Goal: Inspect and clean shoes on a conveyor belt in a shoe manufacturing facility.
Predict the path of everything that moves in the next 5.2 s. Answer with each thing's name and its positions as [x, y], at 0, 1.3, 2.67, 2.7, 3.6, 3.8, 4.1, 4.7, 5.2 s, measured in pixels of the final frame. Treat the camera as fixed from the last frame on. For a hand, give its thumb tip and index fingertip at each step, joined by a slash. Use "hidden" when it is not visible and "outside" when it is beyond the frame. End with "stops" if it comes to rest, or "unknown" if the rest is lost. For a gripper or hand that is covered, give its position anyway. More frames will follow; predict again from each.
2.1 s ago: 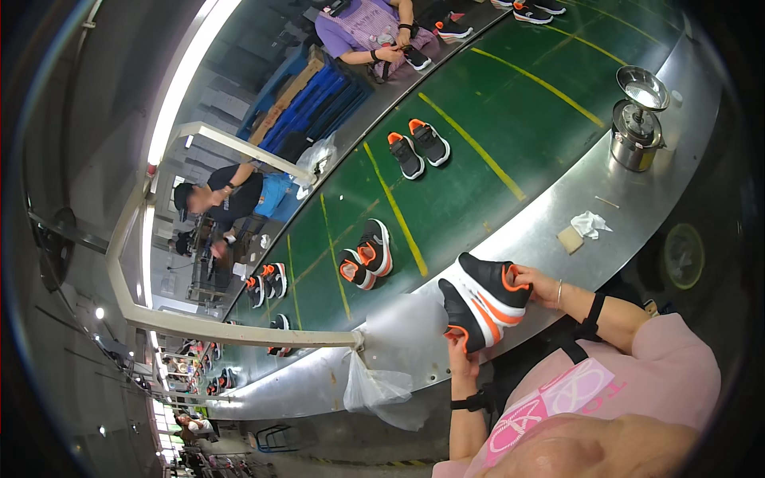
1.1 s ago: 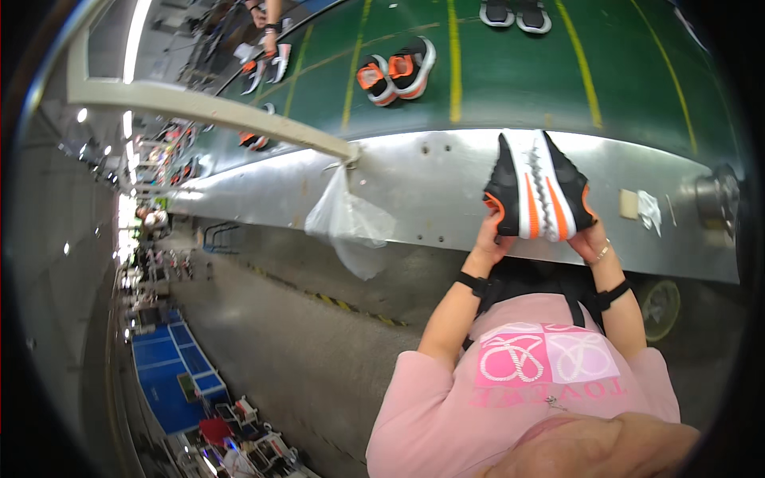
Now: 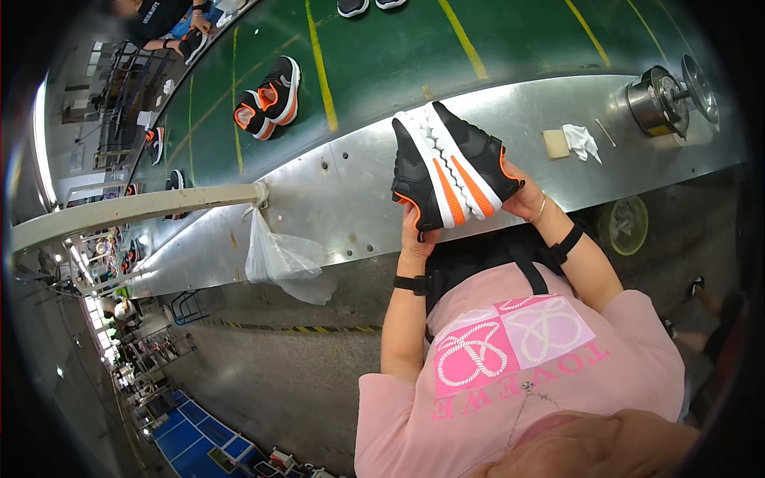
black and orange sneaker: [418, 173] [388, 179] [402, 178] stops
black and orange sneaker: [472, 158] [463, 163] [493, 181] [490, 183] [474, 196] [479, 197] [468, 194] [473, 195] [478, 193]
white cleaning cloth: [581, 142] [581, 142] [581, 142] [581, 142] [570, 138] [642, 140] [715, 139] [705, 116] [706, 126]
translucent plastic bottle: [705, 130] [705, 130] [705, 130] [705, 130] [705, 130] [705, 130] [705, 130] [690, 114] [693, 118]
left hand: [419, 200]/[420, 182] [371, 215]/[393, 188] [437, 160]/[448, 152] [434, 160]/[444, 153] [431, 171]/[440, 163] [436, 170]/[445, 165] [424, 166]/[440, 166] [428, 168]/[451, 163] [438, 169]/[446, 164]
right hand: [496, 163]/[473, 152] [487, 174]/[470, 153] [522, 239]/[538, 213] [520, 246]/[531, 219] [569, 138]/[570, 135] [643, 140]/[645, 137] [717, 141]/[717, 136] [707, 124]/[708, 116] [701, 120]/[711, 122]

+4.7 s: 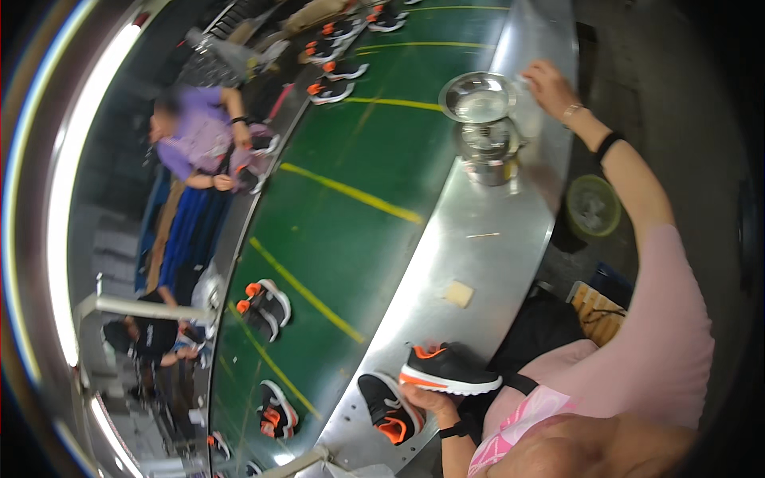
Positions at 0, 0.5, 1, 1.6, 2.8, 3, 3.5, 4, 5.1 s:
white cleaning cloth: [525, 79] [536, 81] [588, 64] hidden [534, 74] [537, 87] [543, 130] [425, 368] [427, 364]
translucent plastic bottle: [518, 105] [525, 97] [554, 84] [567, 72] [532, 103] [535, 98] [526, 102] stops
left hand: [402, 383]/[418, 362] [409, 378]/[416, 365] [411, 374]/[412, 364] [410, 373]/[412, 362] [410, 378]/[411, 365] [409, 373]/[410, 361] [410, 372]/[411, 360] [416, 369]/[414, 361] [421, 366]/[415, 359]
right hand: [533, 81]/[526, 74] [530, 85]/[534, 70] [576, 57]/[587, 56] [593, 83]/[586, 85] [526, 77]/[528, 63] [529, 64]/[528, 54] [537, 118]/[529, 108] [439, 367]/[434, 363] [442, 362]/[433, 364]

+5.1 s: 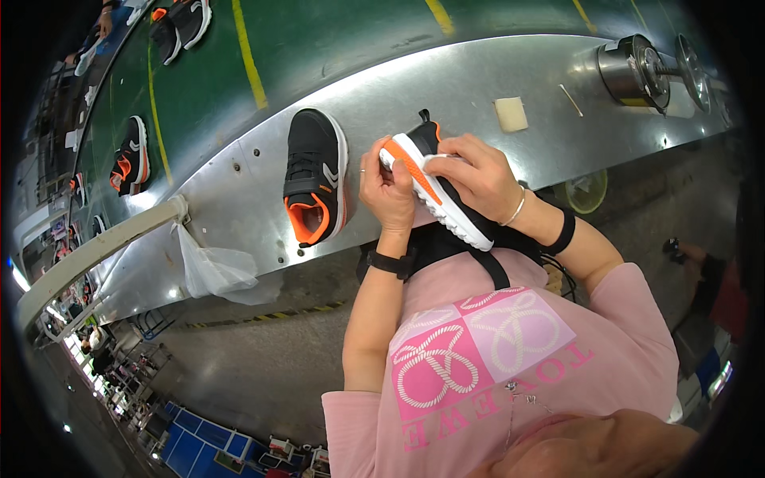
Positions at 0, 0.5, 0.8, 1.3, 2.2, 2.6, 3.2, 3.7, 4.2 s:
white cleaning cloth: [432, 160] [427, 153] [426, 152] [435, 163] [425, 148] [429, 156] [441, 171] [541, 115] [548, 107]
right hand: [442, 172]/[436, 167] [442, 162]/[432, 159] [439, 160]/[431, 158] [447, 169]/[439, 166] [439, 161]/[430, 158] [442, 167]/[437, 162] [453, 181]/[449, 176] [544, 124]/[544, 116] [521, 142]/[516, 130]

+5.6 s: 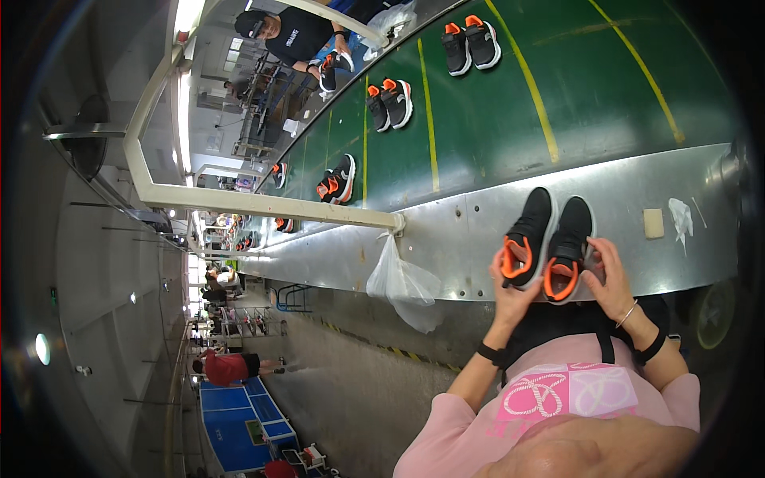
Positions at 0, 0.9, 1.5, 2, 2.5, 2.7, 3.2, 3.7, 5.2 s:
black and orange sneaker: [527, 237] [548, 237] [541, 225] [543, 228] [543, 229] [543, 229] [544, 227] [546, 218] [543, 228]
black and orange sneaker: [568, 249] [590, 241] [584, 215] [589, 220] [588, 219] [588, 219] [587, 219] [585, 217] [580, 230]
left hand: [540, 278]/[505, 248] [534, 265]/[540, 249] [550, 260]/[525, 228] [514, 247]/[526, 235] [512, 248]/[524, 236] [513, 248]/[527, 237] [532, 221]/[519, 212] [569, 249]/[524, 201] [513, 244]/[509, 224]
right hand: [586, 277]/[592, 239] [608, 261]/[604, 227] [594, 252]/[590, 229] [606, 232]/[605, 205] [607, 230]/[604, 209] [608, 230]/[603, 209] [607, 232]/[603, 212] [588, 251]/[600, 208] [601, 264]/[601, 237]

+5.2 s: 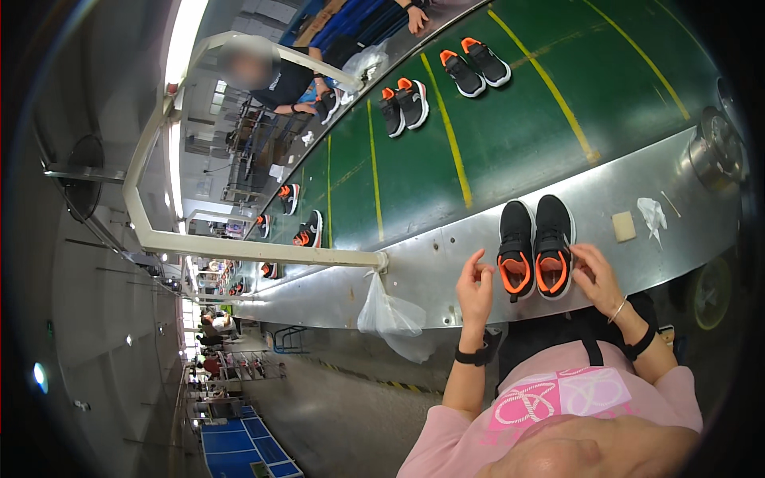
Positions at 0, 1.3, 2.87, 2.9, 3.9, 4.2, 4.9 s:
black and orange sneaker: [516, 249] [390, 192] [391, 203] stops
black and orange sneaker: [552, 245] [420, 182] [413, 187] stops
left hand: [489, 268]/[484, 249] [415, 190]/[400, 187] [464, 437]/[412, 468] [465, 438]/[412, 470] outside outside [499, 247]/[452, 257]
right hand: [576, 274]/[573, 248] [575, 272]/[569, 270] [579, 277]/[575, 275] [579, 277]/[575, 275] [589, 273]/[585, 272] stops

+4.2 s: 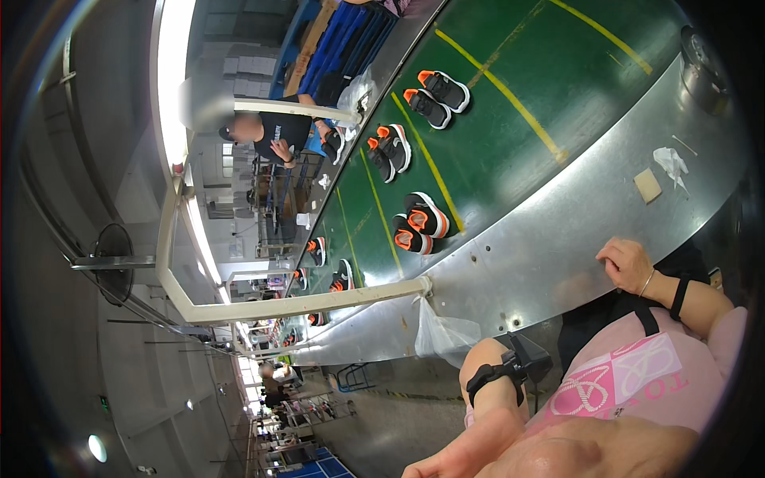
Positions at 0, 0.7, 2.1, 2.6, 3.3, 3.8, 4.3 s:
black and orange sneaker: [427, 108] [427, 108] [436, 109] [517, 136] [601, 209] [605, 205] [621, 190]
black and orange sneaker: [445, 91] [445, 91] [465, 101] [554, 163] [579, 244] [583, 241] [593, 226]
left hand: outside [474, 299]/[436, 314] [469, 100]/[450, 97] [537, 204]/[537, 181] [578, 267]/[557, 255] [586, 259]/[563, 242] [595, 246]/[589, 230]
right hand: [610, 259]/[606, 258] [612, 256]/[606, 255] [629, 264]/[625, 249] [636, 240]/[629, 233] [615, 226]/[608, 190] [626, 211]/[612, 186] [641, 187]/[624, 191]

